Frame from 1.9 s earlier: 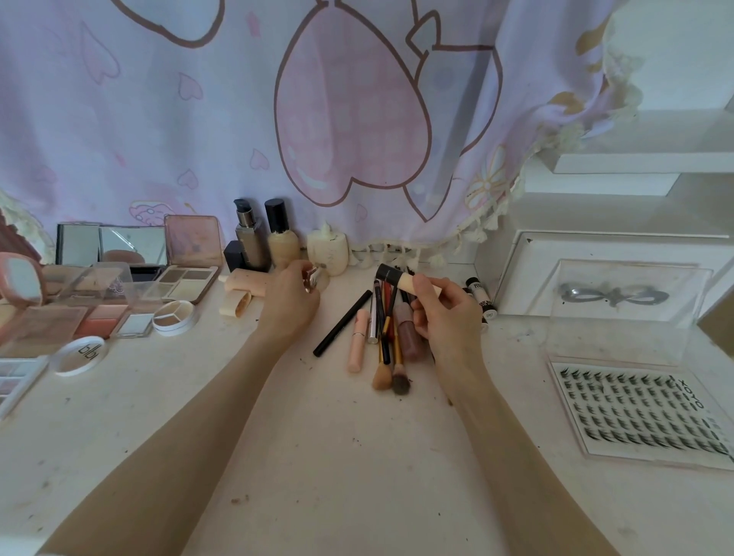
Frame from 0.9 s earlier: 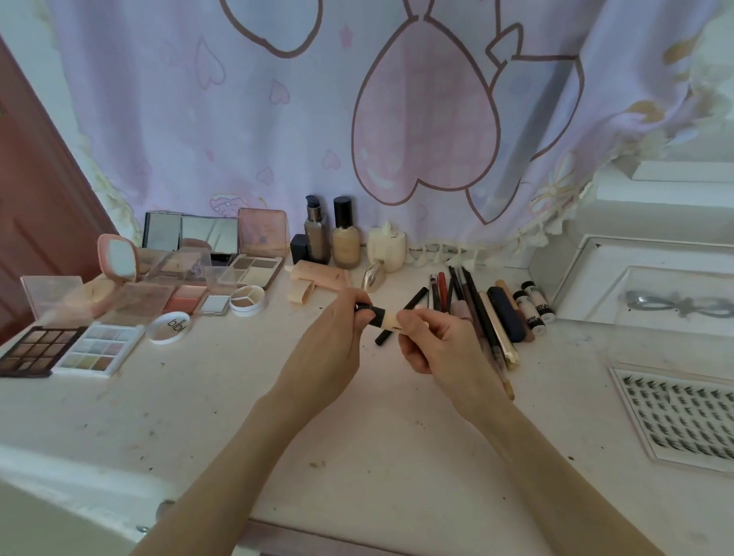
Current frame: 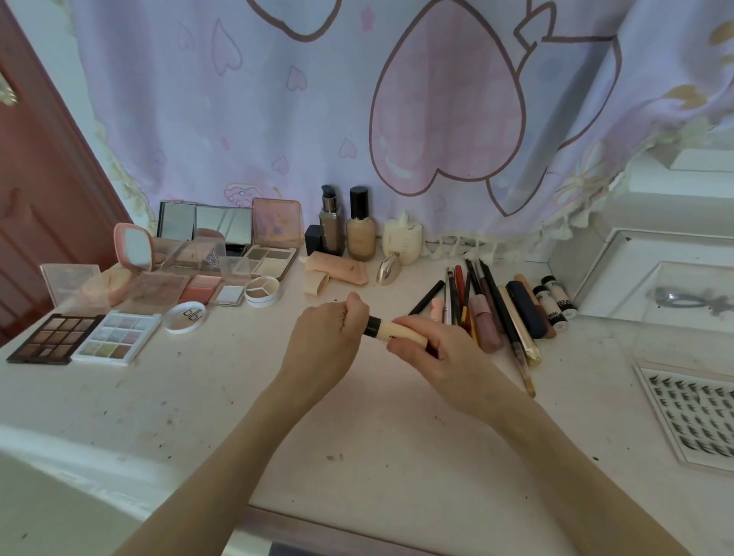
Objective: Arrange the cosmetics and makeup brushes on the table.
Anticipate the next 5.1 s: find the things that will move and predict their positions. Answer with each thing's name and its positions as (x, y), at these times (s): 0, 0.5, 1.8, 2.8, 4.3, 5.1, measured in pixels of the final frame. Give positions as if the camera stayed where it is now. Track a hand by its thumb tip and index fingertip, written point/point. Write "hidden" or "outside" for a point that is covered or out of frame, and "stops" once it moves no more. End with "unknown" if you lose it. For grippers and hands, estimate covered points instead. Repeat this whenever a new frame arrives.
beige concealer tube with black cap: (383, 329) (386, 336) (348, 335) (250, 297) stops
rose liquid blush bottle with pale pink cap: (484, 323) (484, 323) (484, 323) (484, 323) (484, 317) (495, 292)
left hand: (361, 289)/(355, 333) (371, 312)/(370, 342) (334, 306)/(352, 292) (232, 274)/(252, 264) (441, 339)/(442, 305) (437, 343)/(437, 300)
right hand: (384, 341)/(380, 343) (389, 335)/(378, 347) (348, 359)/(347, 344) (251, 312)/(251, 300) (479, 319)/(491, 302) (483, 295)/(488, 285)

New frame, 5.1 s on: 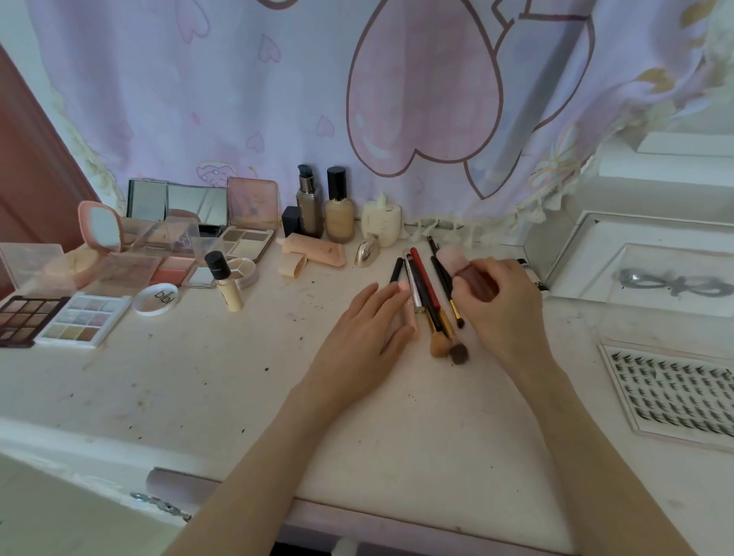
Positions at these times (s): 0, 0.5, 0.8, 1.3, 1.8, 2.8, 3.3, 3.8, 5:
rose liquid blush bottle with pale pink cap: (468, 273) (396, 318) (371, 317) (399, 305) (382, 299) (372, 313) (367, 312) (373, 310) (358, 309)
left hand: (412, 323)/(413, 281) (389, 300)/(380, 309) (349, 279)/(356, 311) (390, 307)/(380, 292) (368, 283)/(371, 288) (355, 288)/(364, 273) (347, 279)/(356, 260) (356, 279)/(359, 263) (348, 274)/(347, 259)
right hand: (458, 276)/(463, 267) (398, 283)/(391, 326) (377, 303)/(381, 307) (414, 274)/(402, 305) (393, 302)/(393, 299) (389, 320)/(379, 322) (382, 323)/(356, 327) (366, 340)/(381, 318) (359, 329)/(363, 316)

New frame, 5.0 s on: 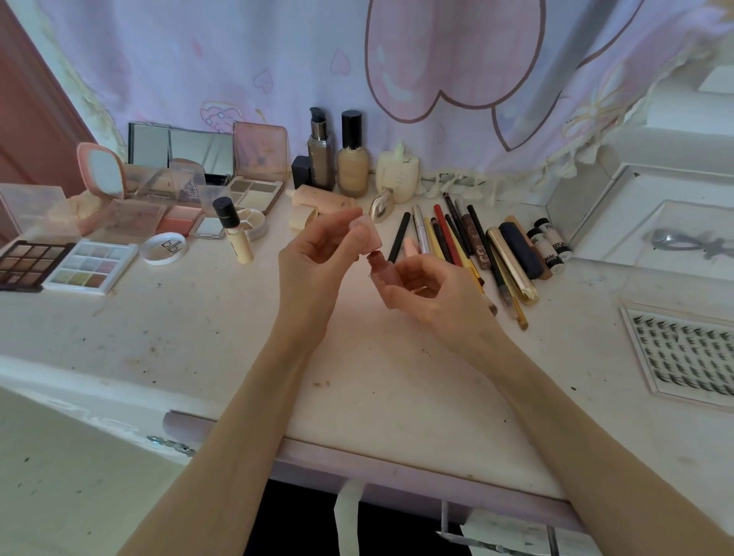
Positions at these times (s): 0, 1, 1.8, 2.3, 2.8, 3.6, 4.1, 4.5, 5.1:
rose liquid blush bottle with pale pink cap: (377, 259) (303, 261) (282, 257) (283, 257) (294, 248) (262, 232) stops
small peach tube with white tip: hidden (385, 285) (385, 285) (385, 285) (385, 285) (385, 285) (408, 279) (421, 275) (350, 308)
peach tube cap: hidden (401, 251) (401, 251) (401, 251) (401, 251) (401, 251) (404, 254) (407, 256) (376, 301)
left hand: (365, 224)/(365, 208) (287, 219)/(289, 199) (263, 215)/(264, 197) (261, 212)/(263, 196) (260, 216)/(253, 193) (232, 304)/(218, 258) (305, 298)/(314, 284) (359, 306)/(366, 271) (362, 312)/(363, 298)
right hand: (375, 283)/(379, 270) (306, 285)/(310, 268) (288, 284)/(288, 263) (288, 279)/(292, 261) (287, 264)/(299, 258) (257, 245)/(272, 239) (375, 248)/(389, 237) (419, 260)/(430, 254) (371, 291)/(366, 297)

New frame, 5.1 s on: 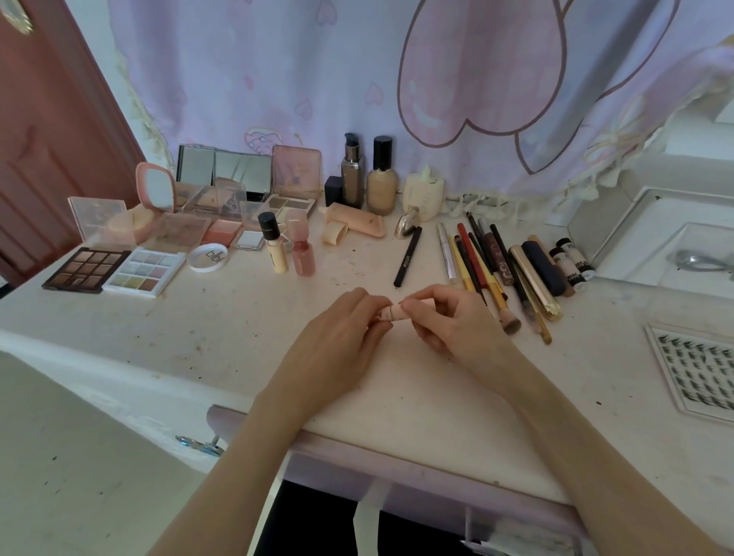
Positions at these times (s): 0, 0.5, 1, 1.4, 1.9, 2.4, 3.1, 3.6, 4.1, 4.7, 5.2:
small peach tube with white tip: (385, 314) (376, 322) (374, 321) (371, 294) (399, 277) (389, 286) (402, 290) (417, 294) stops
peach tube cap: (406, 310) (396, 312) (397, 314) (426, 291) (446, 268) (423, 285) (414, 295) (433, 301) stops
slim silver mascara: (447, 253) (447, 253) (447, 253) (447, 253) (447, 253) (447, 253) (447, 253) (447, 253) (445, 237) (451, 241) (462, 238)
left hand: (392, 320)/(392, 308) (395, 318)/(379, 323) (405, 329)/(384, 305) (371, 300)/(368, 298) (395, 275)/(388, 272) (392, 279)/(381, 283) (403, 292)/(405, 282) (393, 284)/(398, 271) (390, 285)/(400, 276) (436, 318)/(436, 283) (439, 321)/(438, 293)
right hand: (401, 301)/(395, 307) (392, 301)/(387, 309) (395, 304)/(390, 307) (419, 289)/(423, 279) (449, 268)/(445, 244) (419, 282)/(430, 279) (422, 295)/(417, 298) (449, 251)/(460, 249) (446, 255)/(461, 256) (466, 256)/(457, 257) (474, 255)/(456, 263)

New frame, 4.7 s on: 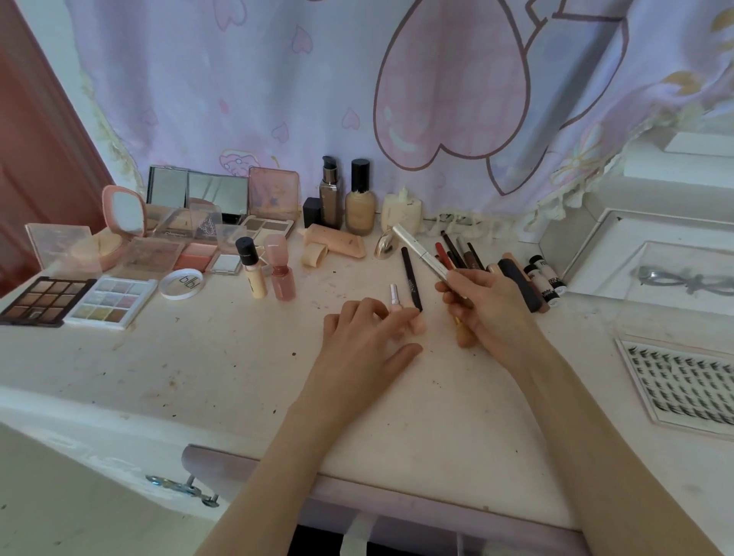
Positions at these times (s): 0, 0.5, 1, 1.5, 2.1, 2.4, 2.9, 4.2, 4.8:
slim silver mascara: (431, 263) (448, 259) (438, 283) (430, 301) (436, 300) (503, 312) (624, 347) (617, 356) (611, 343)
left hand: (419, 340)/(418, 304) (422, 343)/(420, 313) (398, 281)/(407, 247) (396, 285)/(392, 305) (400, 285)/(400, 287) (448, 264)/(426, 299) (558, 264)/(560, 251) (540, 388)/(525, 312) (526, 373)/(516, 315)
right hand: (446, 276)/(437, 278) (454, 275)/(437, 285) (444, 289)/(423, 298) (421, 307)/(412, 302) (438, 308)/(419, 326) (491, 331)/(491, 321) (589, 369)/(588, 369) (608, 352)/(620, 373) (519, 300)/(528, 298)

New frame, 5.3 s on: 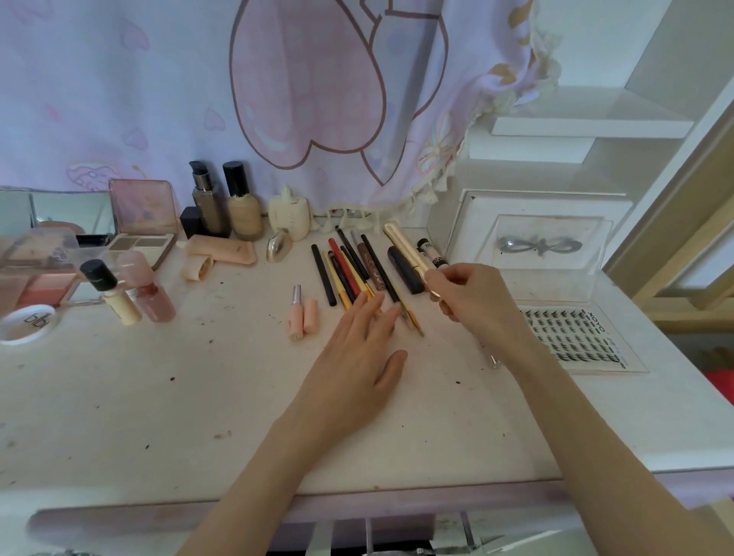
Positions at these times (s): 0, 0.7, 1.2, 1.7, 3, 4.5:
gold mascara tube: (413, 259) (408, 304) (389, 325) (394, 316) (456, 309) hidden
left hand: (405, 343)/(400, 289) (375, 278)/(377, 315) (365, 262)/(351, 307) (383, 286)/(375, 301) (433, 251)/(423, 242) (311, 294)/(312, 257)
right hand: (426, 270)/(422, 288) (423, 280)/(417, 289) (395, 321)/(390, 361) (399, 324)/(400, 344) (450, 322)/(457, 326) (370, 268)/(372, 270)

